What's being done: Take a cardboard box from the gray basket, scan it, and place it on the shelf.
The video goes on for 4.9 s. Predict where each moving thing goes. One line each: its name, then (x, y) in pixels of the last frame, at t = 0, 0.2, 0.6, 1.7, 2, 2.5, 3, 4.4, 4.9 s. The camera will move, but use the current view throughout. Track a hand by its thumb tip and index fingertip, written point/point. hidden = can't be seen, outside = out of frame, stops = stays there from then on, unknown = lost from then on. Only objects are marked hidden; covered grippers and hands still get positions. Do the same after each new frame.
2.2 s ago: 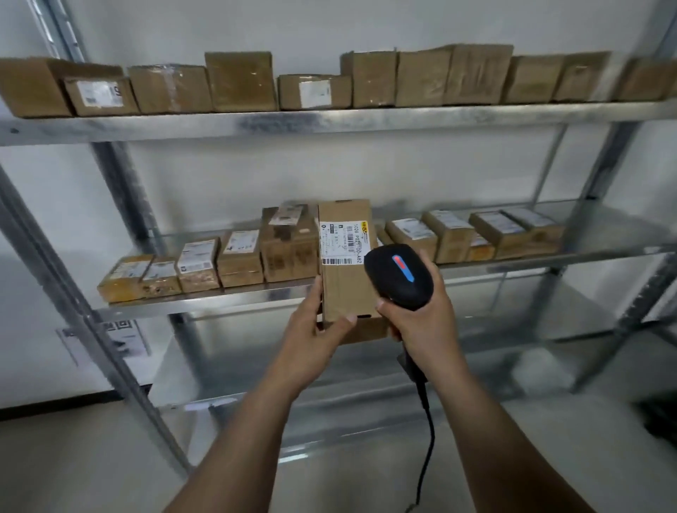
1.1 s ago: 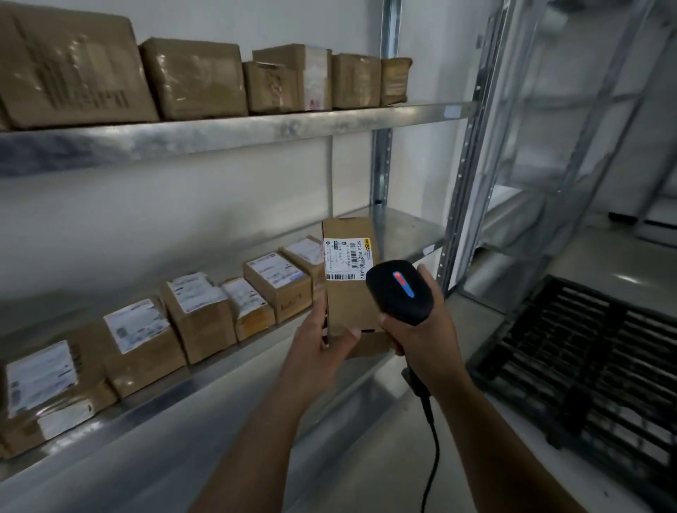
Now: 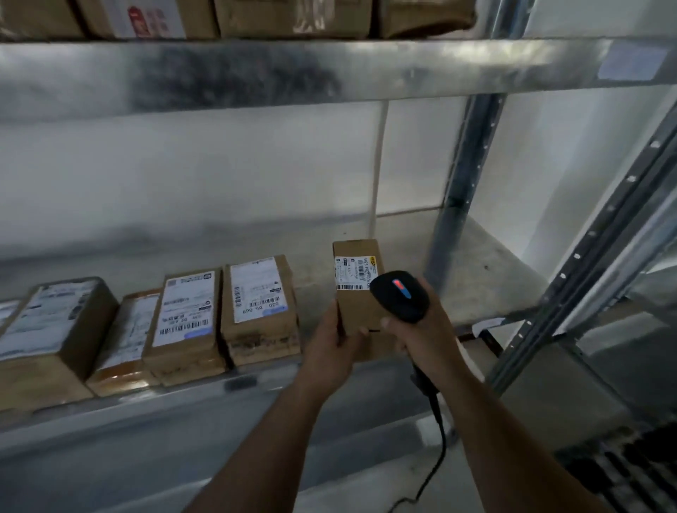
small cardboard box with white and yellow label: (359, 293) (352, 297) (340, 290) (316, 294) (316, 294) (316, 294) hidden hidden hidden
black corded barcode scanner: (401, 301) (389, 301) (375, 290) (328, 284) (246, 317) outside hidden hidden hidden
left hand: (364, 325)/(359, 292) (360, 322)/(344, 291) (324, 291)/(314, 266) (272, 302)/(248, 280) (180, 345)/(145, 327) outside unknown
right hand: (382, 322)/(391, 290) (372, 321)/(381, 288) (359, 310)/(371, 271) (308, 306)/(339, 244) (220, 352)/(253, 266) outside unknown

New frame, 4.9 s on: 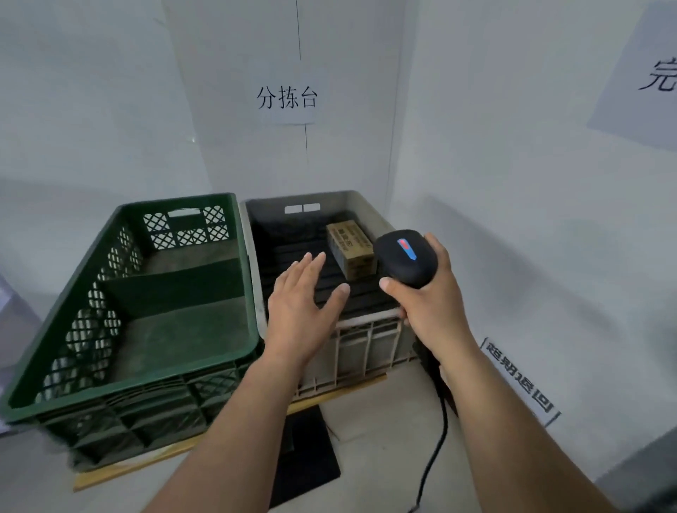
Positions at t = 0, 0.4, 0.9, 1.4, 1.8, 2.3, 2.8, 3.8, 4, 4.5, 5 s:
cardboard box with large white label and Chinese print: (351, 250) (351, 250) (351, 250) (344, 239) (315, 244) (316, 242) (327, 237) (307, 171) (304, 164) (307, 161) (310, 164)
black corded barcode scanner: (406, 265) (389, 195) (365, 224) (363, 237) (334, 244) (339, 240) (345, 237) (354, 187) (352, 192) (354, 194) (359, 184)
left hand: (344, 282)/(321, 247) (348, 216)/(333, 194) (342, 234)/(332, 221) (346, 250)/(340, 240) (316, 254)/(306, 245) (321, 245)/(308, 236) (331, 242)/(319, 242) (320, 204)/(291, 168) (318, 195)/(285, 162) (319, 194)/(288, 158) (322, 200)/(288, 163)
right hand: (378, 279)/(423, 231) (377, 211)/(400, 177) (355, 232)/(373, 212) (353, 246)/(368, 226) (327, 254)/(339, 234) (330, 247)/(344, 231) (336, 243)/(347, 229) (341, 199)/(357, 165) (339, 205)/(355, 170) (340, 208)/(357, 172) (344, 197)/(363, 161)

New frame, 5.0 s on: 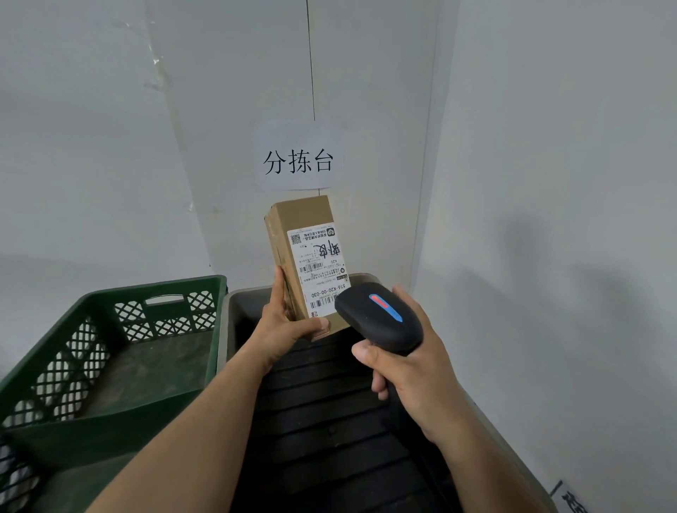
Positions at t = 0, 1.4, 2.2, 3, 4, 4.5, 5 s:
cardboard box with large white label and Chinese print: (310, 267) (361, 282) (400, 356) hidden hidden hidden hidden
black corded barcode scanner: (381, 325) (424, 304) (495, 411) hidden hidden hidden hidden
left hand: (323, 325)/(279, 266) (359, 322)/(338, 283) (388, 404)/(385, 349) unknown
right hand: (354, 351)/(387, 282) (394, 316)/(442, 275) (443, 415)/(523, 374) unknown

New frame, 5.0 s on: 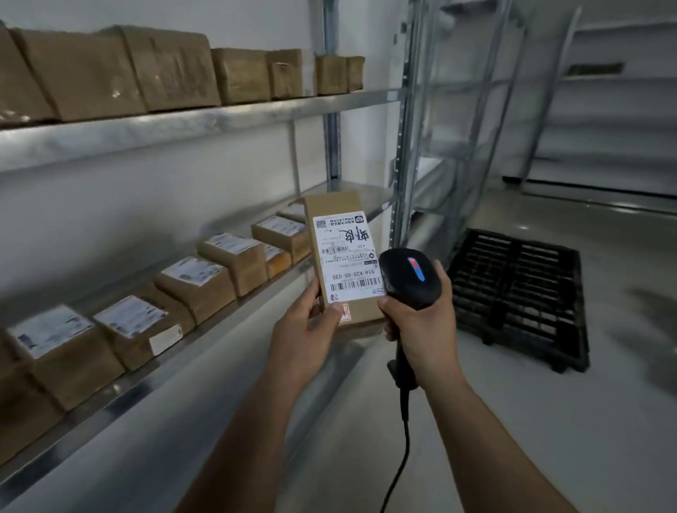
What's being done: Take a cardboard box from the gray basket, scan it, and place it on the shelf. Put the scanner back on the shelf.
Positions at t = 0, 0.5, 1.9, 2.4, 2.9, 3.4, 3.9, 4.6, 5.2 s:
cardboard box with large white label and Chinese print: (346, 262) (419, 219) (356, 196) (338, 205) (329, 208) (334, 203) (330, 194) (330, 194) hidden
black corded barcode scanner: (409, 288) (472, 224) (383, 184) (363, 185) (352, 188) (358, 179) (359, 172) (308, 244) (211, 356)
left hand: (337, 301)/(325, 262) (425, 231)/(413, 210) (369, 187)/(363, 184) (352, 191)/(347, 198) (342, 194)/(341, 200) (348, 187)/(345, 192) (359, 183)/(345, 179) (338, 261)/(326, 250) (252, 368)/(221, 351)
right hand: (375, 299)/(416, 262) (452, 235)/(476, 203) (378, 188)/(379, 182) (360, 193)/(358, 182) (350, 195)/(347, 184) (356, 186)/(353, 175) (356, 174)/(351, 162) (310, 253)/(292, 225) (243, 374)/(212, 367)

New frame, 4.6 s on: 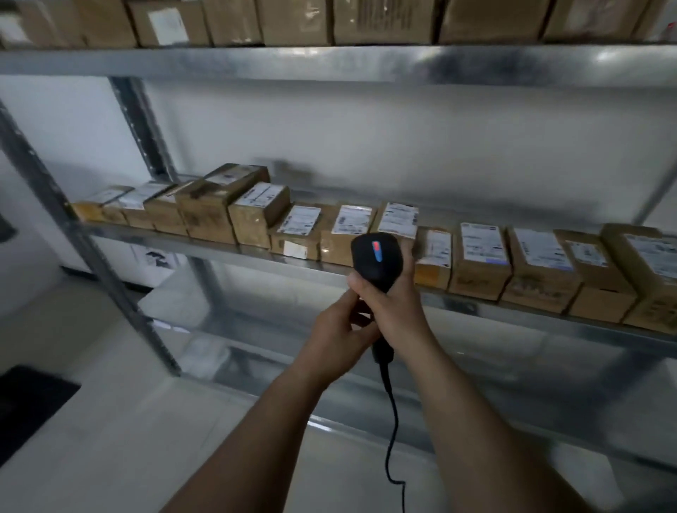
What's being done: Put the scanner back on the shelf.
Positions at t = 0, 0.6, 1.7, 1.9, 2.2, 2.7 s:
black corded barcode scanner: (378, 269) (258, 280) (264, 306) (275, 308) (279, 302) (282, 306)
left hand: (382, 318)/(385, 294) (258, 314)/(259, 282) (253, 331)/(261, 312) (264, 331)/(271, 313) (273, 323)/(280, 309) (277, 320)/(282, 313)
right hand: (347, 276)/(396, 236) (260, 313)/(263, 289) (258, 331)/(268, 315) (267, 341)/(278, 322) (273, 331)/(281, 313) (277, 325)/(280, 315)

